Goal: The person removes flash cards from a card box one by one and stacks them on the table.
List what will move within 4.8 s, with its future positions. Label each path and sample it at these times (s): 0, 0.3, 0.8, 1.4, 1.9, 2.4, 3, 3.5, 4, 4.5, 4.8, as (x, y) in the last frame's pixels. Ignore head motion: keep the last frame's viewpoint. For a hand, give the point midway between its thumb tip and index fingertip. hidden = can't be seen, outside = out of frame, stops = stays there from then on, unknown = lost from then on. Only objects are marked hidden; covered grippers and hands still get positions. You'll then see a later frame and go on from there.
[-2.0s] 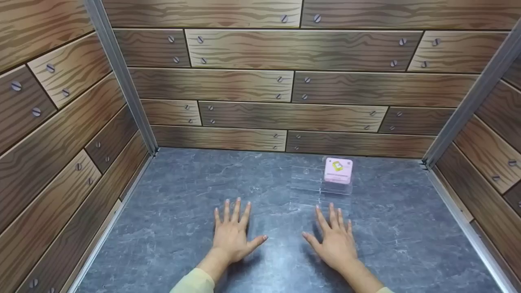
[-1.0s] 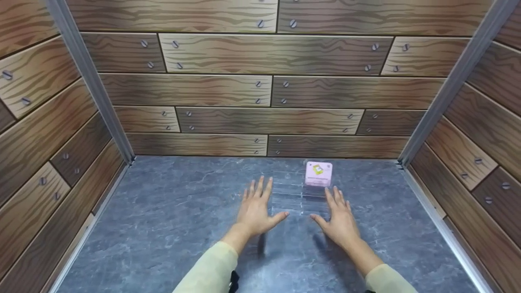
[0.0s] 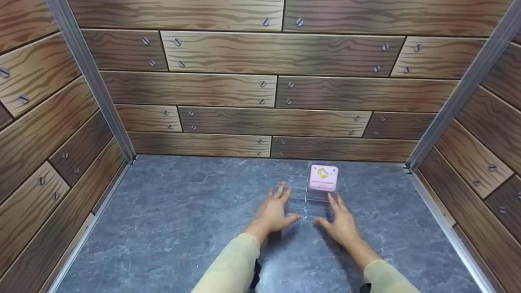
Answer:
clear acrylic card box: (307, 199) (307, 199) (306, 199) (301, 202) (291, 207) (280, 211) (272, 217) (267, 224) (265, 227) stops
pink pencil sharpener flash card: (323, 177) (323, 177) (323, 178) (319, 180) (308, 184) (297, 187) (288, 193) (284, 199) (283, 202) stops
left hand: (301, 203) (301, 207) (299, 211) (295, 213) (284, 217) (271, 219) (262, 227) (257, 234) (255, 237) (261, 229) (264, 228)
right hand: (329, 208) (328, 209) (330, 210) (326, 212) (317, 216) (306, 221) (298, 227) (294, 234) stops

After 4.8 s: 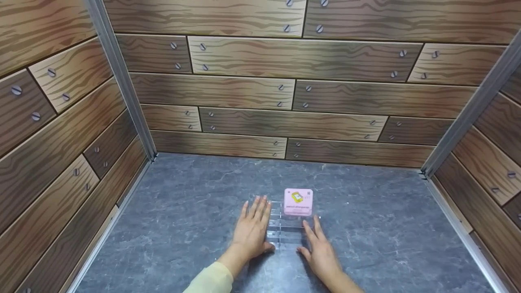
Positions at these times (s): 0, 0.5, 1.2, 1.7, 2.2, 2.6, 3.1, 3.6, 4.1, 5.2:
right hand: (307, 236) (306, 238) (313, 231) (322, 212) (315, 205) stops

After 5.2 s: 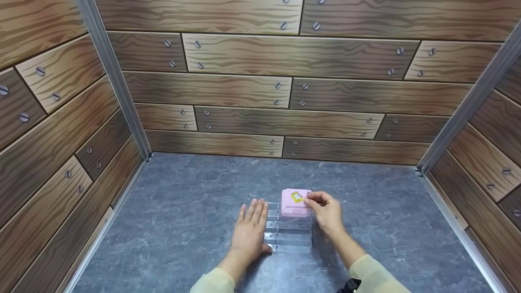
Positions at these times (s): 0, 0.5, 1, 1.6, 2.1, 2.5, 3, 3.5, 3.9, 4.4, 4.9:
pink pencil sharpener flash card: (298, 202) (298, 201) (298, 200) (300, 193) (302, 193) (303, 193) (310, 193) (324, 201) (331, 208) (333, 222) (331, 228)
right hand: (313, 201) (313, 200) (313, 200) (316, 194) (319, 192) (321, 191) (328, 191) (340, 197) (348, 204) (347, 216) (344, 222)

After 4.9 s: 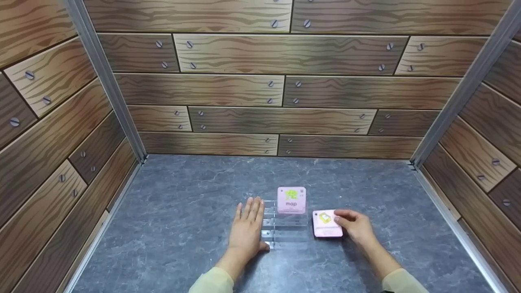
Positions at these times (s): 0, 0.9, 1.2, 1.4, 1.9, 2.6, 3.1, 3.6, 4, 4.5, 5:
right hand: (340, 217) (340, 220) (340, 221) (341, 222) (343, 223) (345, 223) (346, 219) (346, 215) (342, 208) (331, 200) (320, 201)

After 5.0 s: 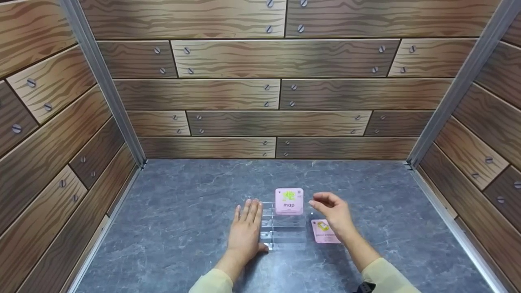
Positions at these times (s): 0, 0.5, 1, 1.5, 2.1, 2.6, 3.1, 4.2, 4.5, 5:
right hand: (318, 202) (309, 202) (305, 201) stops

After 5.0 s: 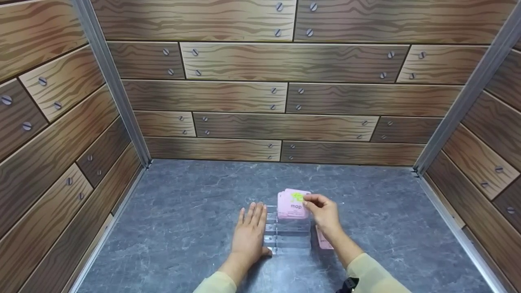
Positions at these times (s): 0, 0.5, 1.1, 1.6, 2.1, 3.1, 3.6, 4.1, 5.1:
pink map flash card: (296, 203) (297, 203) (297, 202) (298, 199) (300, 195) (310, 192) (314, 191) (323, 195) (341, 211)
right hand: (311, 202) (310, 202) (311, 201) (313, 198) (317, 194) (326, 193) (331, 193) (340, 197) (359, 212)

